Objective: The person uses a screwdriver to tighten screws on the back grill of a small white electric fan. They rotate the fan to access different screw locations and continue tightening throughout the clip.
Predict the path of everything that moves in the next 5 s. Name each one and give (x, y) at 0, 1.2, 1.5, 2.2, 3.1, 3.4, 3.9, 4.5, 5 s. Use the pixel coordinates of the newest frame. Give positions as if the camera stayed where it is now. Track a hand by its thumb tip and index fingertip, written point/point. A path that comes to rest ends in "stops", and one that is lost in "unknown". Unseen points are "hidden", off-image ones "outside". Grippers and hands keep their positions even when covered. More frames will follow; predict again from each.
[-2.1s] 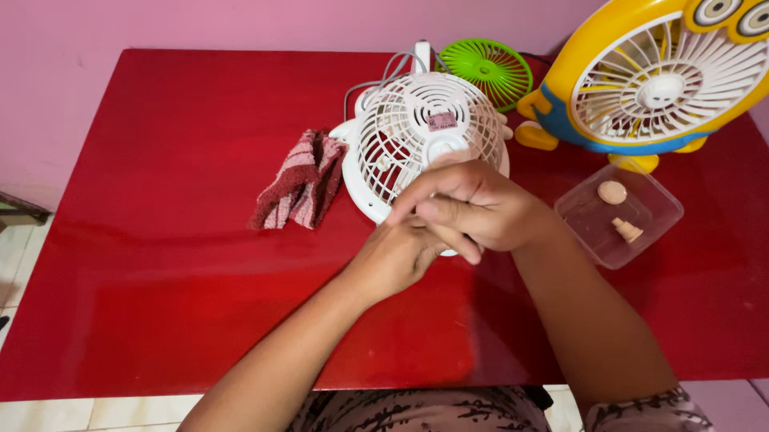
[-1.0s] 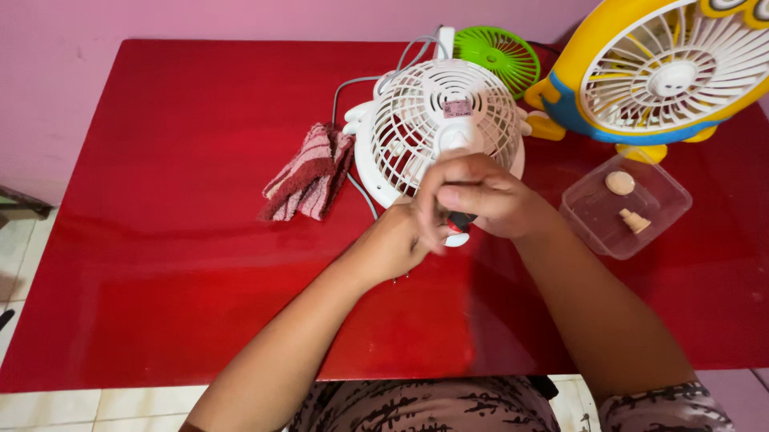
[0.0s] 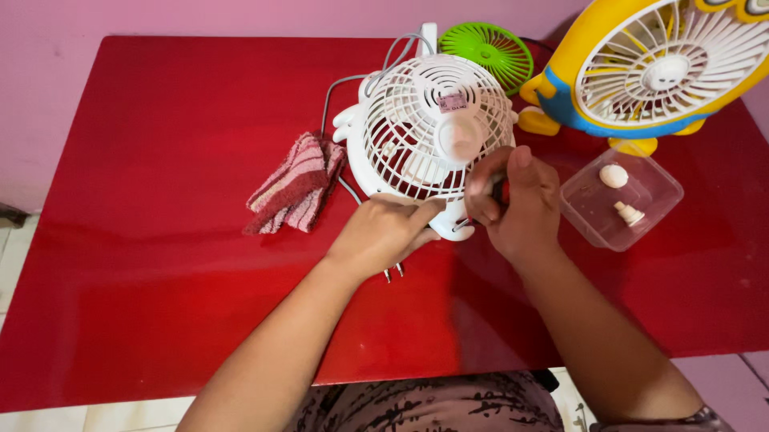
red and black screwdriver: (496, 193) (470, 214) (481, 210) (471, 219) (471, 190) (473, 186) (500, 194) (488, 209) (486, 207)
left hand: (435, 235)/(437, 212) (419, 232)/(429, 214) (420, 230)/(429, 215) (418, 232)/(430, 213) (429, 226)/(428, 219) (418, 232)/(431, 212) (419, 235)/(432, 215) (422, 231)/(434, 214) (424, 231)/(434, 214)
right hand: (526, 155)/(480, 192) (491, 187)/(473, 189) (515, 196)/(477, 182) (460, 240)/(462, 205) (444, 193)/(427, 177) (444, 174)/(436, 176) (484, 157)/(481, 157) (514, 202)/(484, 191) (499, 202)/(476, 193)

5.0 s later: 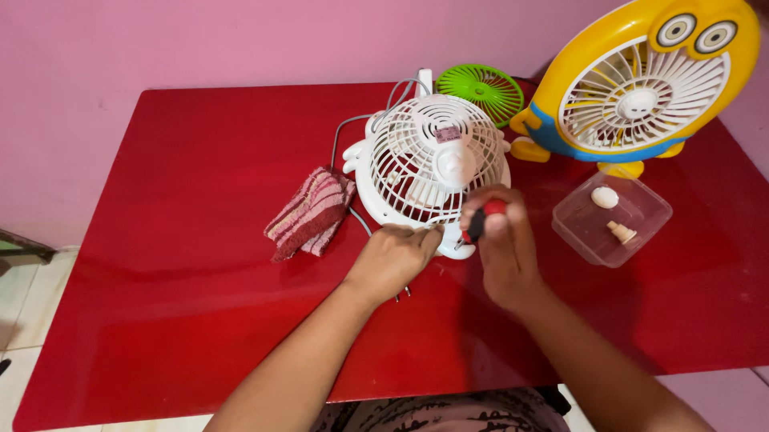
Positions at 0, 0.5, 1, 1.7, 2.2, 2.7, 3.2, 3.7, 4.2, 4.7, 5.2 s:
red and black screwdriver: (479, 223) (475, 206) (488, 214) (466, 209) (491, 213) (475, 218) (480, 200) (501, 221) (473, 222) (478, 213) (486, 217)
right hand: (490, 218)/(470, 211) (451, 205)/(458, 206) (473, 183)/(474, 204) (467, 189)/(480, 197) (476, 181)/(487, 204) (496, 191)/(462, 204) (457, 195)/(476, 205) (497, 181)/(503, 204) (479, 225)/(464, 208) (462, 220)/(486, 204) (453, 211)/(483, 196)

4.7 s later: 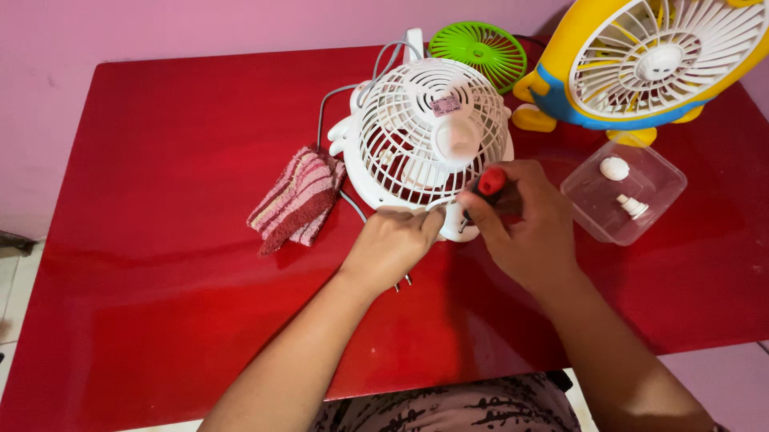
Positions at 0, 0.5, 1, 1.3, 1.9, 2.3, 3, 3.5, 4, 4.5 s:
left hand: (424, 231)/(432, 217) (433, 228)/(433, 215) (441, 241)/(438, 220) (425, 238)/(434, 226) (427, 238)/(441, 220) (433, 237)/(446, 219) (436, 236)/(444, 215) (426, 237)/(443, 215) (435, 237)/(443, 220) (438, 239)/(446, 219)
right hand: (465, 200)/(492, 181) (456, 191)/(489, 173) (456, 212)/(484, 208) (446, 185)/(472, 203) (465, 162)/(473, 184) (470, 168)/(468, 178) (445, 195)/(459, 191) (463, 169)/(472, 195) (472, 188)/(466, 191) (469, 202)/(473, 190)

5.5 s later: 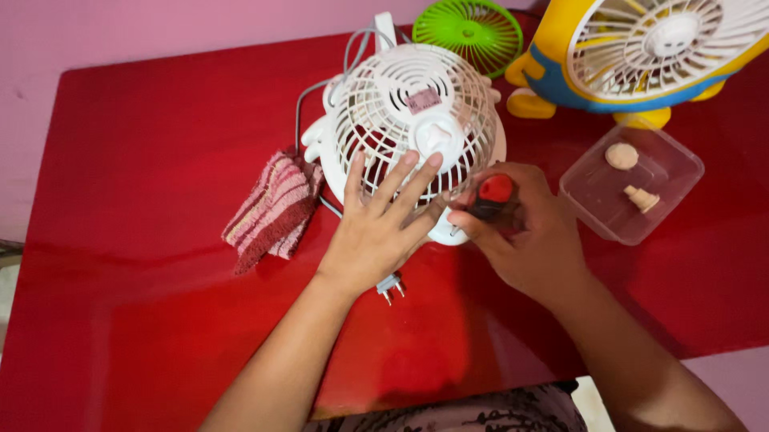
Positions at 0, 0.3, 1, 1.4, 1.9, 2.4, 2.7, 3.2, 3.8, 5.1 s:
small white electric fan: (412, 136) (416, 132) (422, 133) (422, 135) (409, 137) (418, 135) (416, 136) (411, 143) (448, 128) (454, 115)
red and black screwdriver: (485, 203) (491, 200) (503, 192) (514, 176) (539, 163) (567, 216) (526, 209) (501, 194) (669, 134) (687, 140)
left hand: (424, 223)/(437, 202) (427, 230)/(437, 205) (379, 147)/(378, 93) (395, 154)/(383, 102) (408, 204)/(390, 140) (425, 217)/(400, 148) (427, 210)/(402, 146) (430, 207)/(401, 142) (452, 197)/(436, 132) (463, 190)/(447, 120)
right hand: (452, 219)/(480, 179) (450, 205)/(505, 188) (482, 203)/(494, 174) (499, 181)/(505, 161) (534, 161)/(542, 146) (561, 232)/(571, 189) (498, 230)/(518, 188) (478, 210)/(493, 170) (646, 139)/(675, 117) (679, 136)/(709, 121)

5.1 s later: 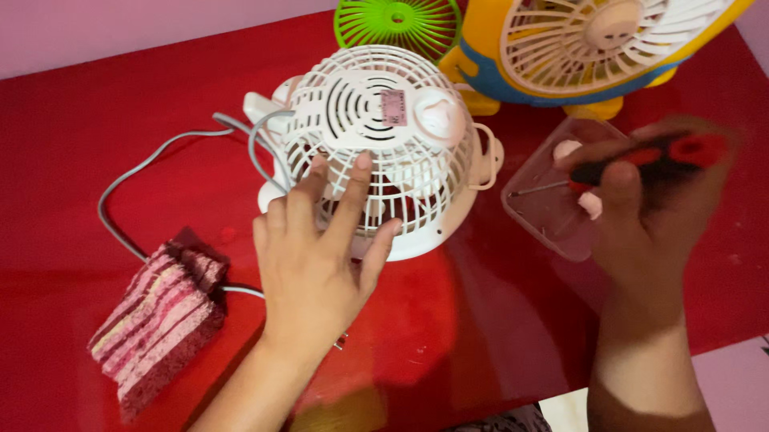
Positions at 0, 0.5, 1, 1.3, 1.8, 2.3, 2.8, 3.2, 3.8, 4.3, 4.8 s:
small white electric fan: (375, 149) (373, 150) (374, 150) (375, 150) (376, 149) (375, 150) (360, 151) (349, 168) stops
red and black screwdriver: (625, 166) (545, 199) (540, 194) (541, 192) (536, 191) (534, 193) (443, 214) (387, 246) (365, 261) (374, 249) (379, 246)
small metal screw: (514, 193) (435, 235) (437, 233) (439, 231) (440, 234) (437, 231) hidden hidden hidden hidden hidden
right hand: (615, 165)/(647, 143) (548, 204)/(554, 172) (546, 191)/(551, 165) (553, 186)/(558, 162) (539, 192)/(551, 160) (533, 197)/(549, 165) (424, 235)/(439, 183) (391, 264)/(378, 228) (392, 280)/(347, 243) (389, 269)/(373, 230) (367, 256)/(350, 224)

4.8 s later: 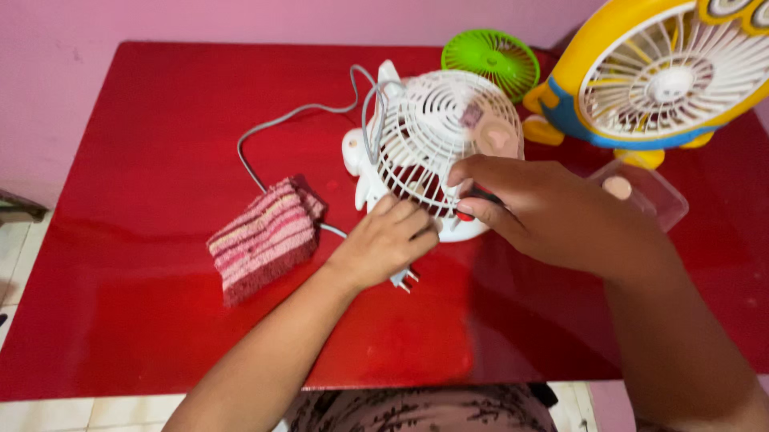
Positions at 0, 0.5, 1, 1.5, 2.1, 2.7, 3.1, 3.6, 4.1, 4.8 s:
red and black screwdriver: (471, 204) (470, 207) (471, 199) (481, 198) (486, 202) (487, 196) (477, 195) (481, 198) (490, 194) (498, 193)
right hand: (461, 209)/(450, 184) (456, 217)/(437, 182) (465, 220)/(434, 174) (471, 202)/(471, 157) (483, 202)/(481, 180) (476, 199)/(488, 165) (480, 207)/(459, 165) (494, 207)/(472, 180) (478, 208)/(491, 185) (487, 176)/(484, 168)

